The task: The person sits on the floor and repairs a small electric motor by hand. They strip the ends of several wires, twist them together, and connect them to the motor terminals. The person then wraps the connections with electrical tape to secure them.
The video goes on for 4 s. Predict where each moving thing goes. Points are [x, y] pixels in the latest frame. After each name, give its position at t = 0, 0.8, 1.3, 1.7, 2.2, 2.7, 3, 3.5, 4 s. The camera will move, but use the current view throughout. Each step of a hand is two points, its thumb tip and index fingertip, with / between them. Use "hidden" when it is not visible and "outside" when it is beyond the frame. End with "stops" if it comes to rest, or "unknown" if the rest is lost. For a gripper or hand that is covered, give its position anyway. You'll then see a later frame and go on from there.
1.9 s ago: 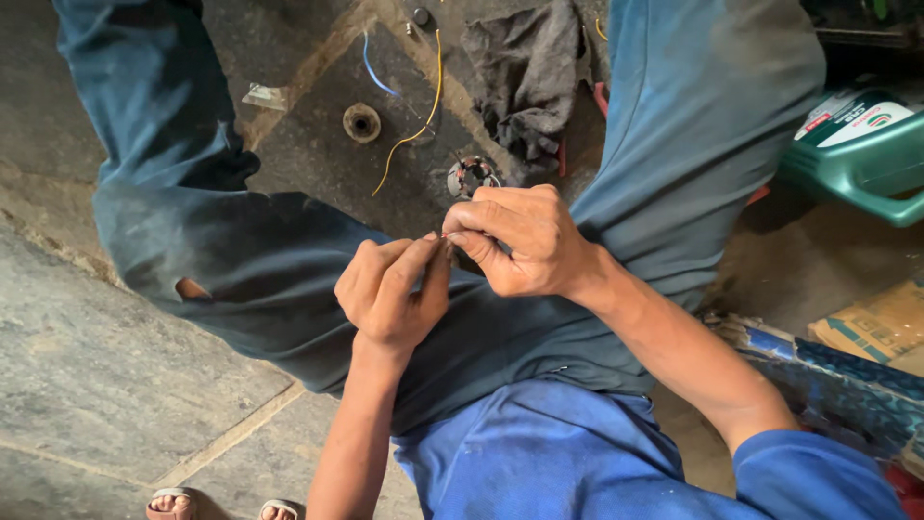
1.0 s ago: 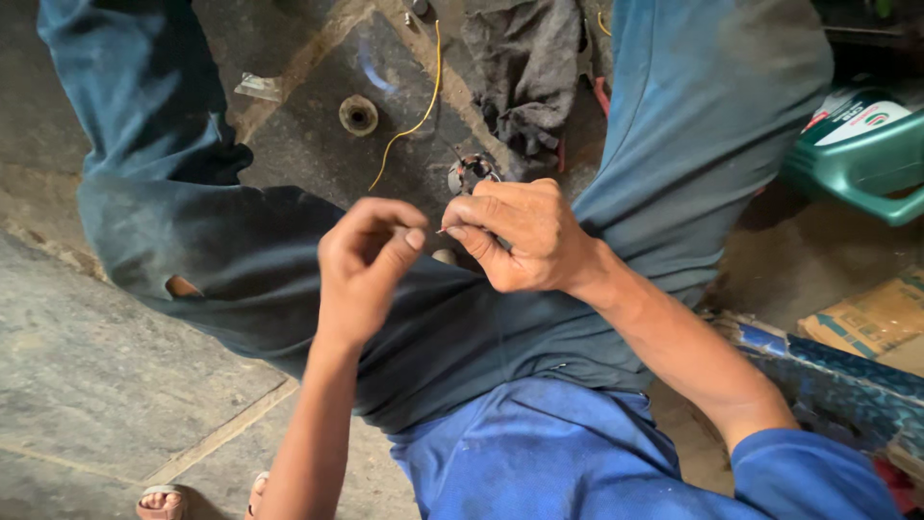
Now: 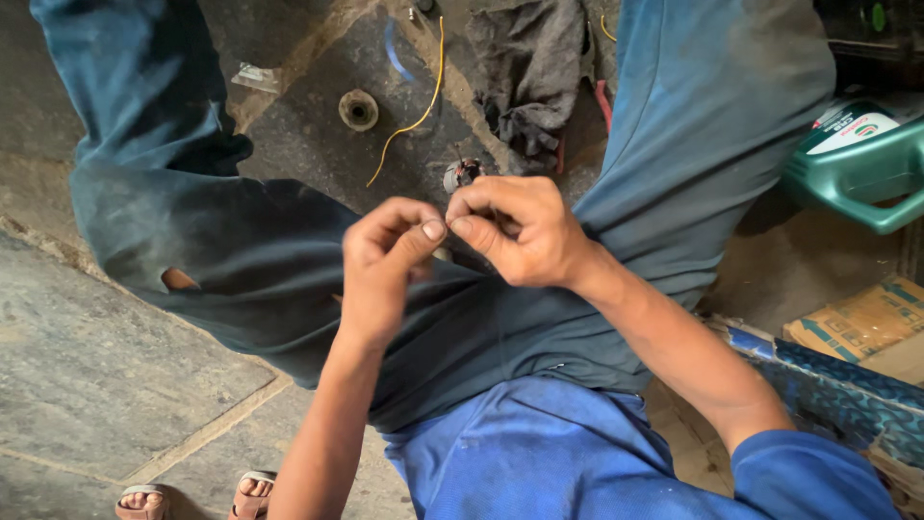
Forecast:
round motor stator with wires: [463, 176] [483, 212] [472, 200] [472, 194] [461, 192] [454, 203] [402, 156] [398, 134] [393, 130]
left hand: [437, 226]/[435, 223] [466, 220]/[470, 191] [467, 223]/[473, 192] [464, 223]/[469, 205] [444, 197]/[447, 176] [418, 165]/[463, 156] [410, 160]/[412, 113] [384, 126]/[397, 98] [386, 109]/[402, 92]
right hand: [456, 222]/[458, 213] [459, 239]/[436, 146] [460, 246]/[433, 151] [459, 247]/[436, 149] [457, 224]/[435, 141] [498, 220]/[462, 117] [507, 189]/[520, 49] [572, 95]/[544, 72] [526, 96]/[522, 62]

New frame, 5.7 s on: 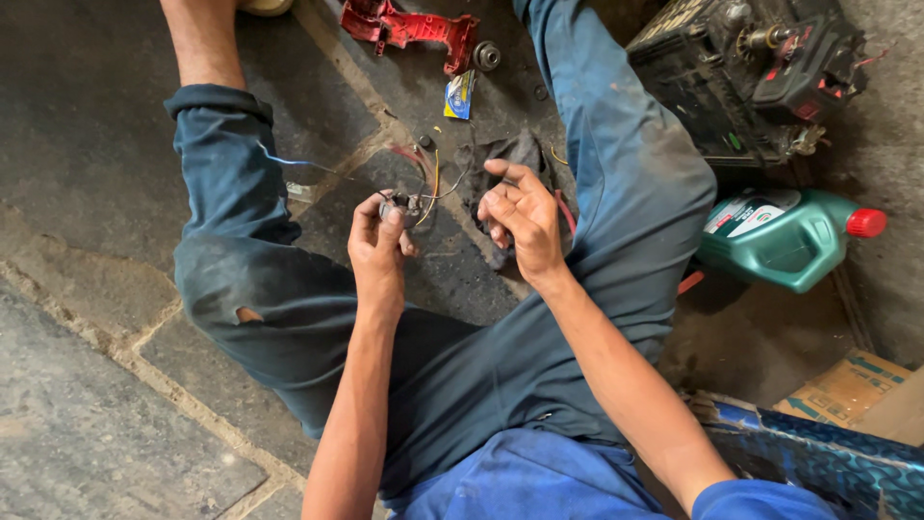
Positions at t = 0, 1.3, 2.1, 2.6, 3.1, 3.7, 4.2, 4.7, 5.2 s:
round motor stator with wires: [399, 208] [397, 213] [394, 210] [425, 214] [427, 207] [413, 208] [424, 213] [438, 209] [458, 240]
left hand: [401, 193]/[392, 175] [392, 204]/[383, 186] [402, 204]/[384, 183] [453, 213]/[421, 185] [452, 211]/[419, 186] [443, 206]/[397, 166] [439, 223]/[401, 191] [439, 238]/[413, 188] [454, 264]/[431, 218]

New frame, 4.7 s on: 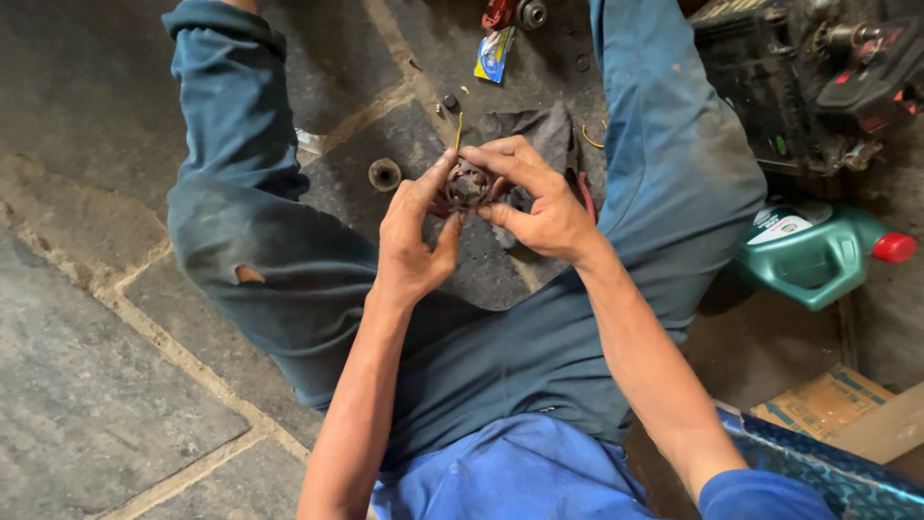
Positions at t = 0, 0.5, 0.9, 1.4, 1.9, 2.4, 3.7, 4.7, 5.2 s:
round motor stator with wires: [466, 183] [492, 226] [763, 505] outside outside outside [540, 161] [643, 136] [495, 162]
small black square circuit board: hidden hidden hidden hidden hidden [374, 318] [374, 318] [372, 115] [378, 100]
small crumpled grey rag: hidden hidden hidden [315, 373] [307, 374] hidden outside stops
left hand: [462, 215]/[444, 158] [481, 250]/[468, 199] [393, 405]/[390, 411] [204, 333]/[193, 322] [316, 338]/[297, 316] [174, 284]/[159, 262] [364, 320]/[352, 287] [368, 91]/[327, 66] outside
right hand: [482, 214]/[469, 157] [505, 261]/[492, 188] [681, 476]/outside outside outside outside [501, 225]/[473, 122] [618, 198]/[671, 79] [537, 220]/[502, 111]

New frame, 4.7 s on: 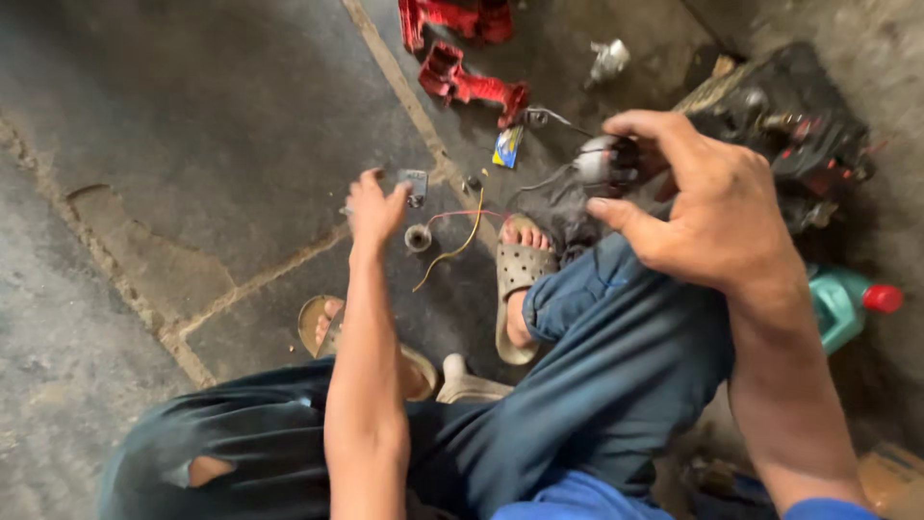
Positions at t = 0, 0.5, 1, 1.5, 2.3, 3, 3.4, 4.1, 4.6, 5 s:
round motor stator with wires: [606, 163] [507, 167] [449, 253] [436, 393] [437, 378] [434, 380] [426, 370] [445, 369] [452, 369] [444, 329]
left hand: [414, 162]/[385, 147] [310, 76]/[292, 46] [240, 220]/[222, 180] [399, 424]/[440, 339] [391, 415]/[429, 347] [393, 403]/[440, 360] [385, 391]/[433, 356] [408, 404]/[435, 370] [415, 417]/[438, 373] [430, 399]/[438, 359]
right hand: [596, 209]/[617, 125] [537, 211]/[510, 132] [472, 272]/[436, 223] [455, 442]/[415, 337] [473, 394]/[438, 323] [473, 374]/[437, 337] [466, 366]/[431, 331] [469, 363]/[433, 303] [464, 365]/[439, 292] [459, 351]/[437, 271]

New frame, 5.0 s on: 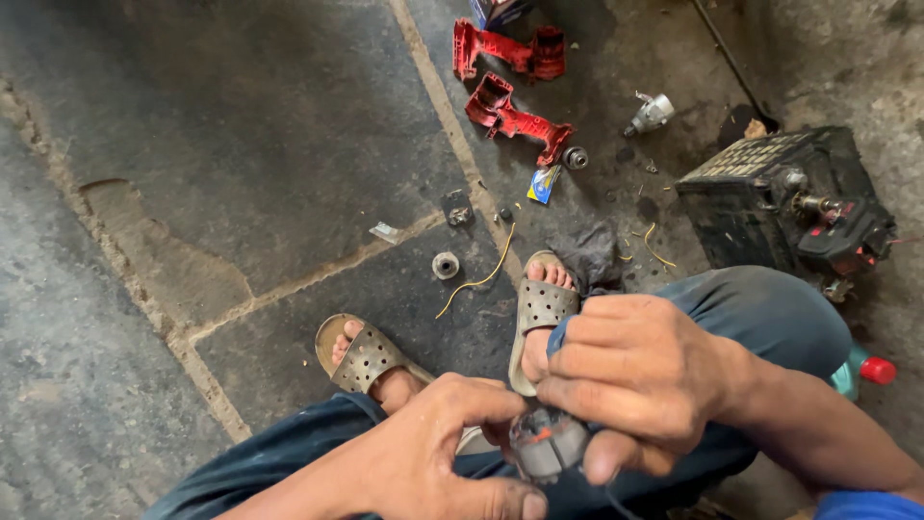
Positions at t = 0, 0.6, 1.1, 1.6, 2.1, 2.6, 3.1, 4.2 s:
round motor stator with wires: [549, 442] [539, 419] [521, 398] [521, 384] [518, 377] [513, 380] [509, 366] [499, 374]
left hand: [535, 515]/[525, 457] [524, 514]/[513, 460] [506, 498]/[520, 457] [494, 475]/[531, 433] [485, 451]/[524, 407] [523, 448]/[516, 340] [531, 421]/[493, 352] [521, 418]/[465, 379]
right hand: [587, 489]/[545, 382] [577, 435]/[536, 369] [555, 399]/[533, 375] [549, 380]/[554, 368] [545, 391]/[531, 349] [538, 441]/[530, 339] [555, 368]/[545, 352] [541, 365]/[534, 354]

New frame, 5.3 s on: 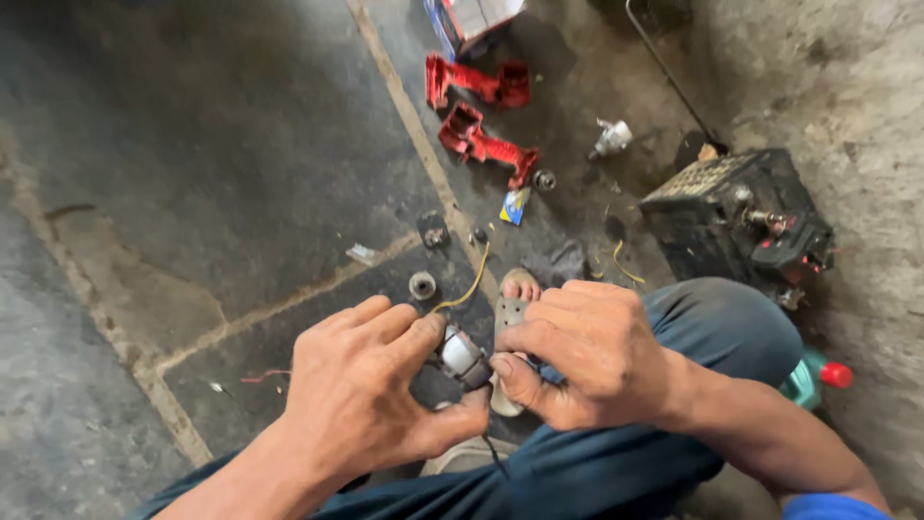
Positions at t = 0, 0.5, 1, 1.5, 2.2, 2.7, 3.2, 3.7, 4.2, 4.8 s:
round motor stator with wires: [463, 357] [463, 354] [467, 364] [462, 352] [538, 383] [531, 409] [529, 437] [524, 444] [516, 445] [510, 443]
left hand: [475, 395]/[440, 344] [475, 401]/[456, 351] [480, 412]/[457, 363] [470, 410]/[466, 348] [496, 423]/[480, 358] [484, 451]/[487, 432] [479, 452]/[486, 450] [482, 451]/[483, 434] [460, 433]/[469, 436] [495, 487]/[479, 471]
right hand: [504, 351]/[511, 342] [520, 359]/[520, 340] [513, 370]/[521, 359] [542, 319]/[540, 269] [519, 445]/[552, 327] [513, 471]/[540, 369] [512, 483]/[528, 395] [515, 478]/[512, 396] [558, 505]/[493, 392] [537, 506]/[489, 395]

